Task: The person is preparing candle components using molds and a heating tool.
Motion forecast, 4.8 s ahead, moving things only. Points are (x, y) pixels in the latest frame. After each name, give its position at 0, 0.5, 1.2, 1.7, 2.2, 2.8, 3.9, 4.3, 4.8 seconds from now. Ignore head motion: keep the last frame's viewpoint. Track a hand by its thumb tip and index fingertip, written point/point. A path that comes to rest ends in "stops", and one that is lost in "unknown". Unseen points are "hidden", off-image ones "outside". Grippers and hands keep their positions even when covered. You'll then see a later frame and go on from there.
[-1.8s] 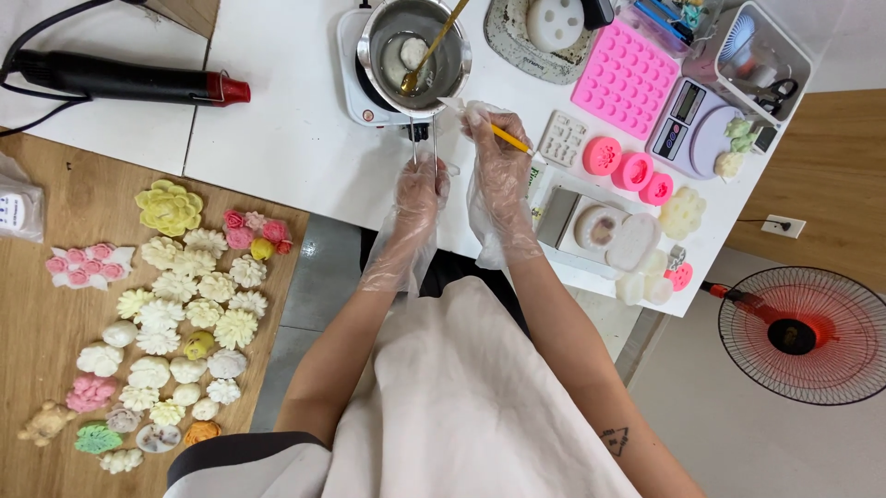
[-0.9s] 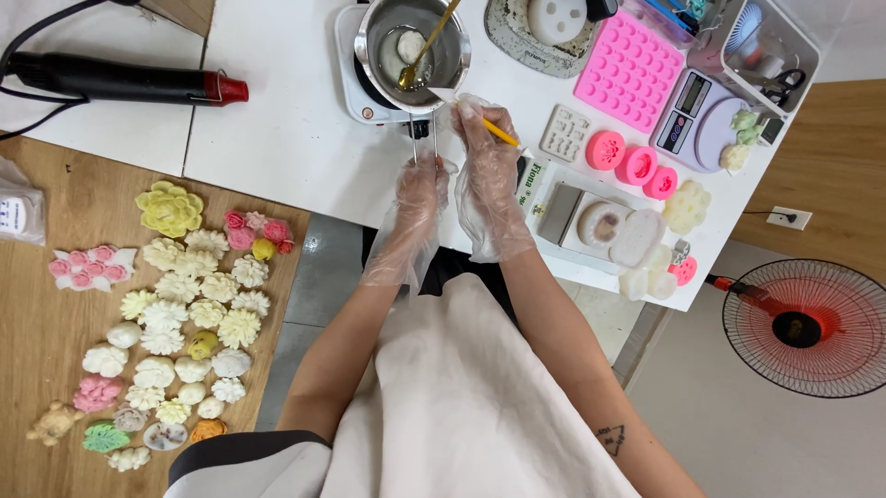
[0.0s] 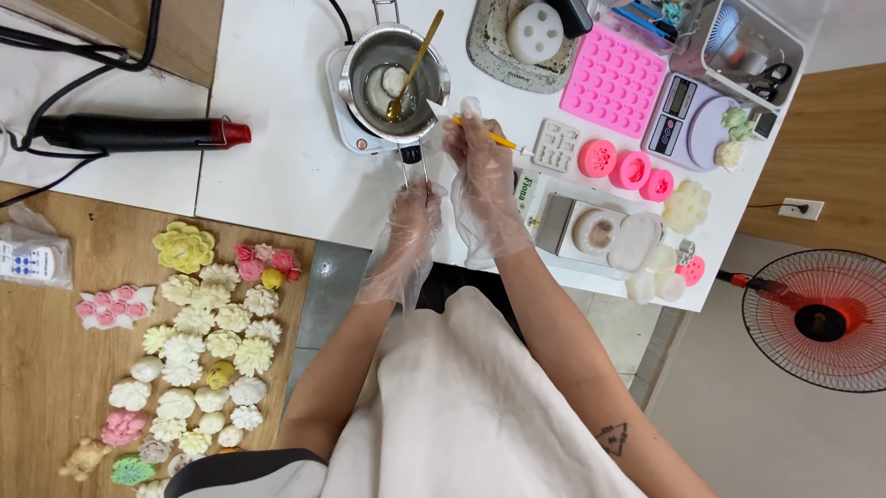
yellow-handled sculpting tool: (487, 134) (523, 186) (724, 300) (877, 326) (825, 283) (768, 269) (690, 258) (673, 259) (682, 216)
steel melting pot with wire handle: (395, 83) (400, 95) (548, 166) stops
left hand: (422, 178)/(436, 195) (411, 184)/(426, 201) (383, 236)/(350, 229) unknown
right hand: (474, 114)/(469, 128) (509, 163)/(504, 176) (733, 279)/(702, 277) outside/(871, 311) (834, 268)/(814, 267) (756, 262)/(739, 256) (683, 242)/(673, 249) (669, 243)/(658, 248) (664, 192)/(663, 209)

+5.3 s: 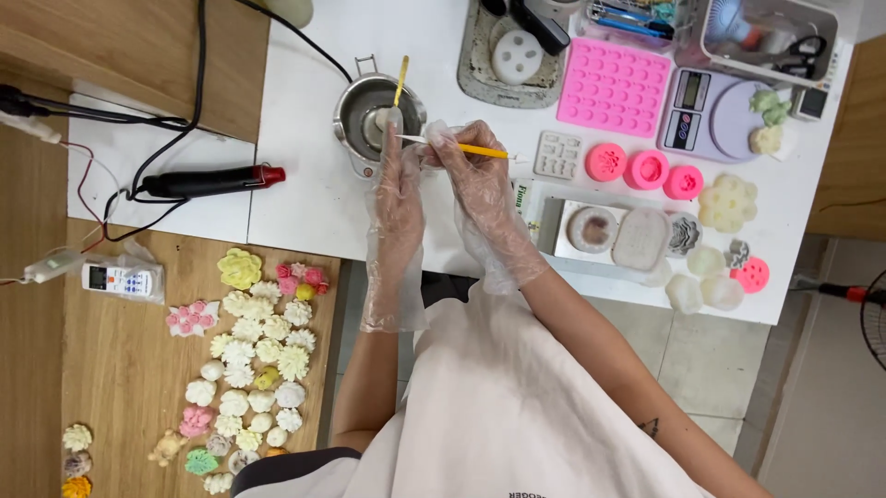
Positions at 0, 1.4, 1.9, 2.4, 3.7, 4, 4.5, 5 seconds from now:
yellow-handled sculpting tool: (469, 148) (441, 133) (453, 144) (468, 141) (686, 269) (679, 258) (683, 250) (681, 251)
steel melting pot with wire handle: (378, 119) (378, 114) (374, 112) (374, 110) (454, 95) stops
left hand: (411, 157)/(388, 117) (388, 185)/(416, 188) (390, 187)/(411, 191) (388, 186)/(407, 190) (596, 257)/(610, 176) (600, 258)/(621, 183) stops
right hand: (443, 139)/(451, 147) (414, 119)/(423, 143) (428, 132)/(439, 153) (456, 116)/(449, 133) (671, 244)/(670, 254) (664, 235)/(661, 245) (667, 227)/(662, 238) (664, 228)/(660, 239)

